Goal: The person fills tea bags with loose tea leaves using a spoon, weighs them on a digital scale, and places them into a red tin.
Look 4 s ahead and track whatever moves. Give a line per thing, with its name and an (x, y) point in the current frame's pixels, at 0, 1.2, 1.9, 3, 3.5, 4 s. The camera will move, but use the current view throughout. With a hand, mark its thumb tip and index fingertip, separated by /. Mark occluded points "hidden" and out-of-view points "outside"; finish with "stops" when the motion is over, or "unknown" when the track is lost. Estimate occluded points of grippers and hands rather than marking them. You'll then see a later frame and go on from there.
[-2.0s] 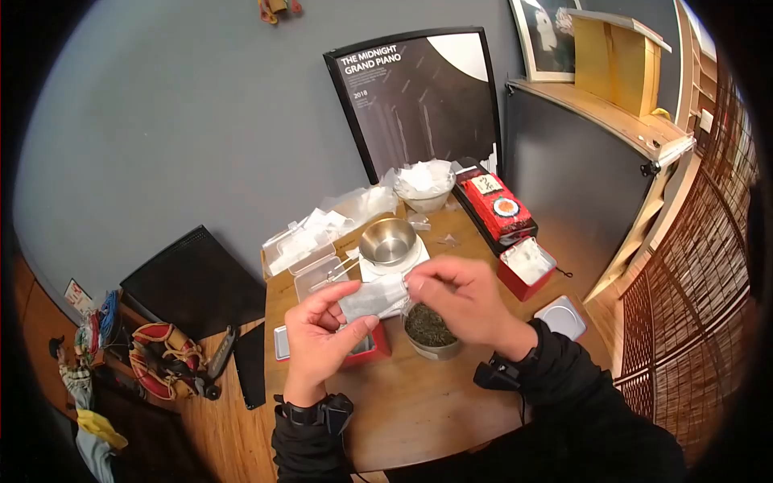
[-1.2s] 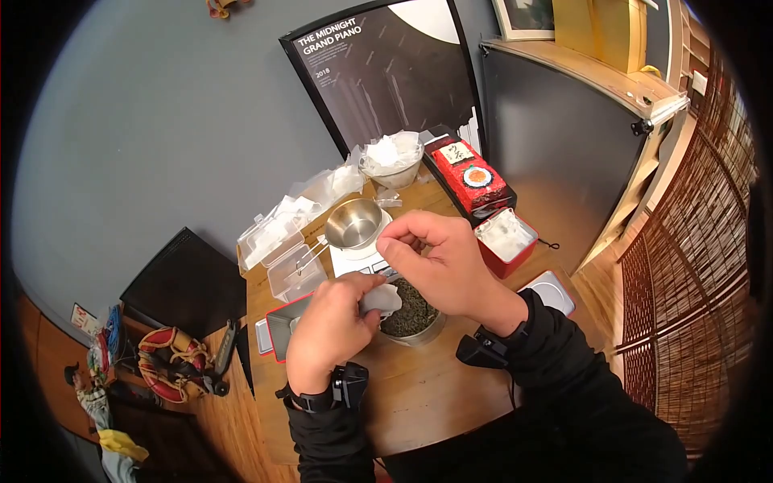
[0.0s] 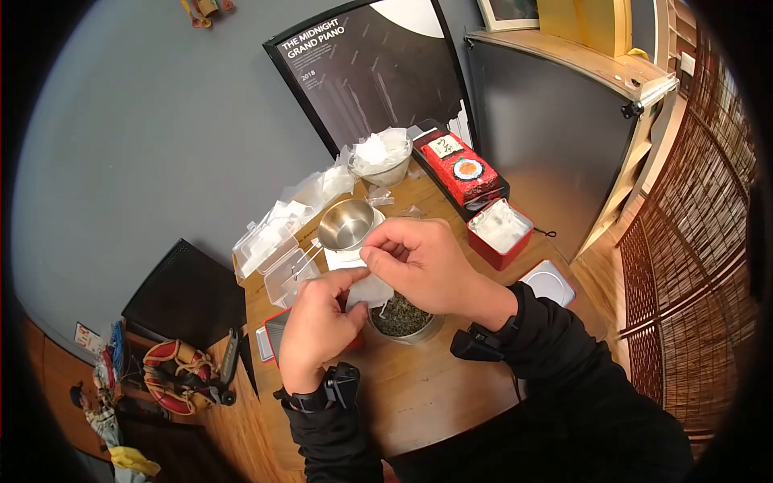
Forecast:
white drawstring tea bag: (368, 291) (343, 273) (465, 219) (491, 228) (491, 226) (497, 226)
left hand: (360, 304)/(366, 274) (341, 299)/(327, 257) (308, 292)/(258, 230) (285, 287)/(233, 232) (284, 287)/(231, 234) (274, 290)/(223, 237)
right hand: (368, 255)/(371, 255) (358, 254)/(362, 239) (474, 196)/(471, 194) (502, 244)/(483, 227) (503, 242)/(485, 226) (507, 222)/(490, 202)

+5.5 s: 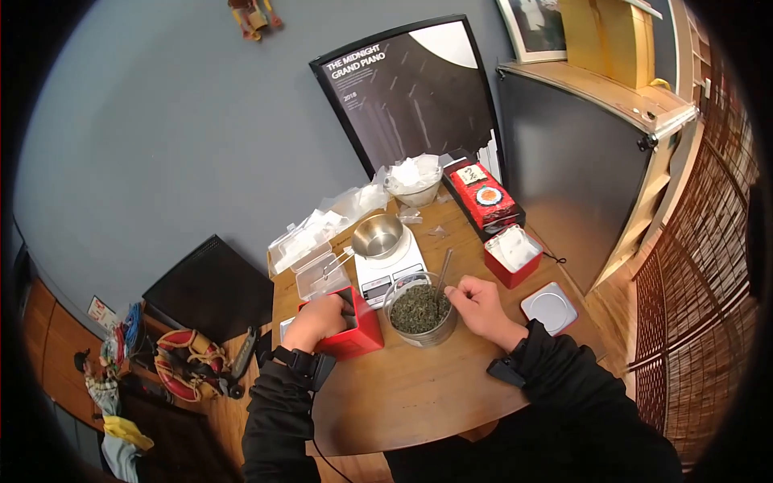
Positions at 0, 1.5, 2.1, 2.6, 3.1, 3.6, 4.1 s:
white drawstring tea bag: hidden (412, 333) (458, 367) (453, 369) (437, 375) (425, 377) (416, 363)
left hand: (345, 325)/(351, 313) (391, 336)/(397, 332) (432, 387)/(433, 378) (446, 386)/(436, 377) (417, 374)/(416, 375) (404, 371)/(405, 375) (405, 370)/(400, 361)
right hand: (449, 289)/(462, 301) (441, 324)/(438, 304) (445, 322)/(440, 315) (443, 324)/(440, 317) (442, 347)/(434, 344) (433, 385)/(422, 376) (426, 370)/(427, 364)

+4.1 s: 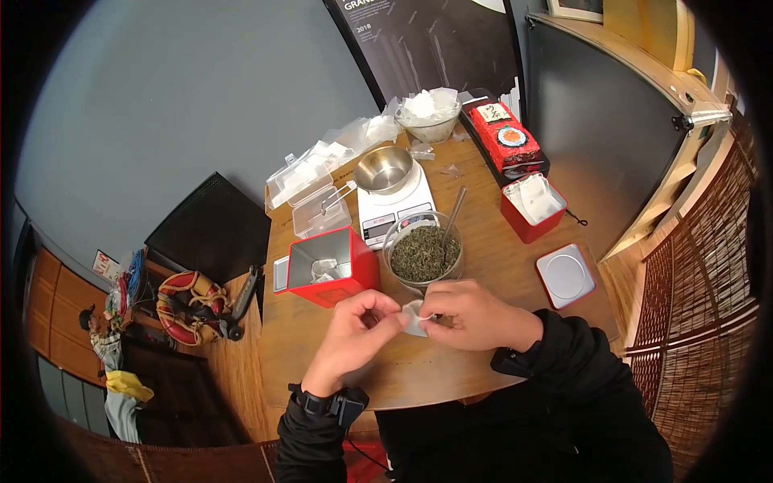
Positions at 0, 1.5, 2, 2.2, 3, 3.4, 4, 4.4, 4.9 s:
white drawstring tea bag: (415, 318) (409, 253) (412, 241) (409, 239) (373, 227) (374, 236) (446, 216) (528, 170) (550, 203)
long-handled spoon: (453, 215) (453, 215) (454, 214) (460, 211) (448, 240) (463, 227) (464, 223) hidden hidden
left hand: (403, 325)/(397, 313) (411, 253)/(409, 243) (409, 233)/(410, 228) (405, 233)/(406, 230) (362, 217)/(364, 215) (363, 229)/(366, 224) (430, 209)/(432, 205) (544, 168)/(532, 164) (546, 227)/(548, 203)
right hand: (426, 328)/(428, 321) (457, 227)/(462, 215) (448, 209)/(443, 210) (455, 208)/(451, 215) (449, 242)/(446, 235) (470, 221)/(464, 220) (454, 226)/(456, 226) (451, 238)/(453, 223) (464, 254)/(467, 238)

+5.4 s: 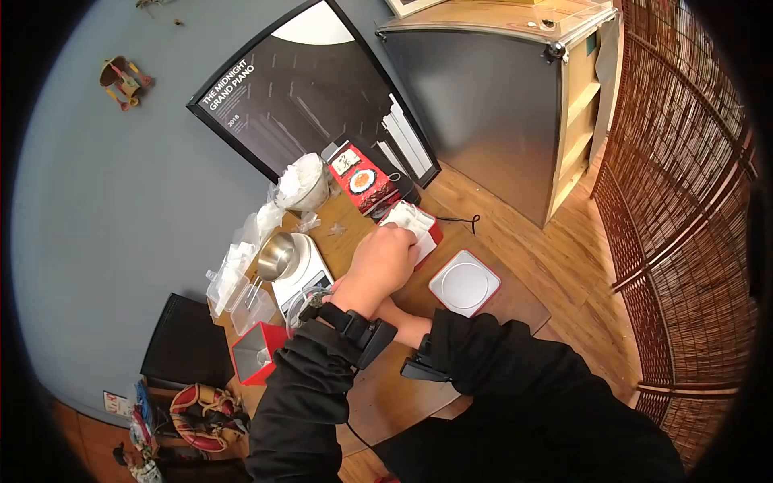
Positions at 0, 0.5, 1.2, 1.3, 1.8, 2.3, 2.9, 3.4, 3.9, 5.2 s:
white drawstring tea bag: hidden hidden hidden hidden hidden hidden hidden (228, 361) (231, 358) (222, 382)
white drawstring tea bag: hidden hidden hidden hidden hidden hidden hidden (232, 362) (235, 358) (226, 389)
long-handled spoon: hidden hidden hidden (336, 293) (329, 301) (331, 300) (330, 301) (329, 301) (329, 302) (258, 336)
left hand: (415, 252)/(409, 245) (388, 218)/(385, 220) (363, 258)/(362, 240) (327, 269)/(322, 247) (259, 359)/(258, 346) (291, 356)/(291, 349) (275, 355)/(274, 350) (202, 342)/(210, 338) (203, 345)/(205, 340) (202, 377)/(197, 366)
right hand: (343, 306)/(342, 291) (335, 313)/(333, 294) (328, 309)/(336, 302) (326, 309)/(338, 303) (325, 306)/(334, 298) (327, 306)/(337, 296) (328, 306)/(337, 299) (326, 306)/(336, 296) (327, 307)/(338, 294) (291, 341)/(284, 331)

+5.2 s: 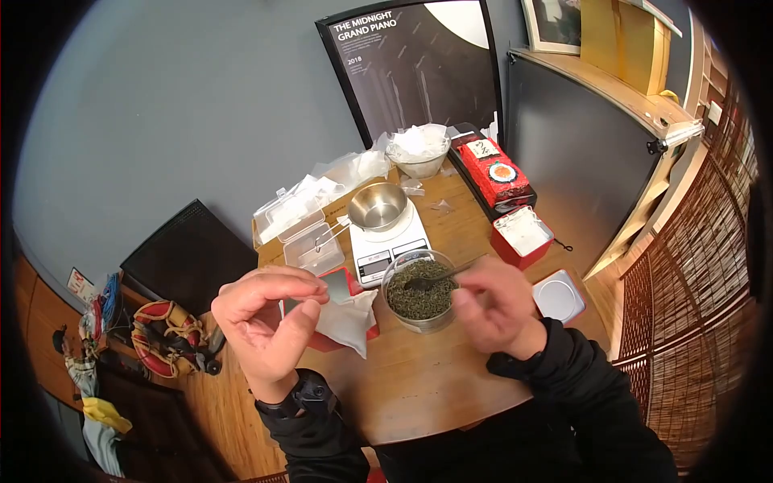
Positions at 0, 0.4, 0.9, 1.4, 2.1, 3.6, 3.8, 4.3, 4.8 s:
white drawstring tea bag: (344, 321) (360, 327) (384, 283) (396, 271) (309, 240) (374, 266) (377, 265) (374, 264) (371, 266)
white drawstring tea bag: (349, 332) (362, 338) (392, 318) (413, 313) (398, 332) hidden hidden hidden hidden
left hand: (305, 305)/(309, 286) (333, 326)/(336, 302) (360, 307)/(343, 256) (398, 318)/(386, 297) (327, 275)/(320, 257) (369, 291)/(364, 270) (368, 285)/(362, 272) stops
right hand: (453, 292)/(461, 278) (350, 360)/(342, 283) (374, 300)/(385, 293) (389, 282)/(407, 279) (370, 294)/(391, 293) (403, 283)/(405, 244) (404, 279)/(404, 249) (398, 274)/(401, 254) (404, 269)/(404, 260)

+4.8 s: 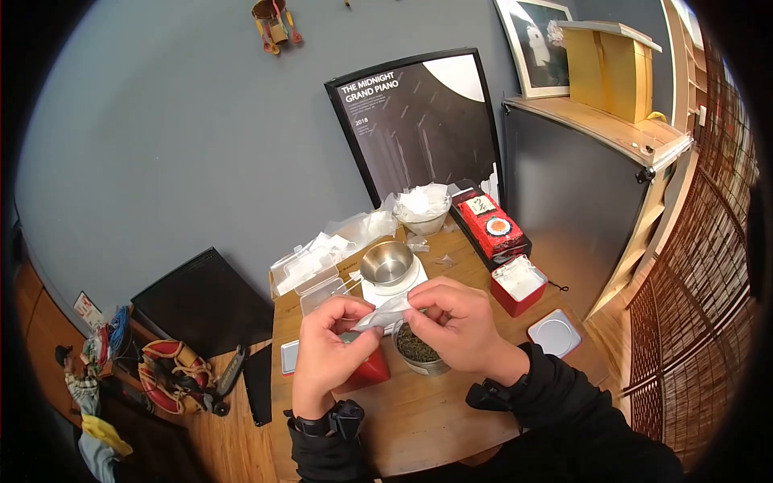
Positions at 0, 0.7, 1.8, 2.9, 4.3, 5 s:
white drawstring tea bag: (383, 314) (377, 313) (385, 303) (390, 307) (410, 330) (380, 305)
left hand: (376, 328)/(370, 316) (372, 325)/(365, 311) (380, 328)/(369, 292) (381, 329)/(374, 299) (396, 344)/(417, 317) (374, 319)/(371, 293)
right hand: (410, 315)/(410, 308) (403, 324)/(400, 310) (415, 296)/(406, 283) (423, 285)/(417, 278) (423, 286)/(422, 281) (424, 282)/(423, 280)

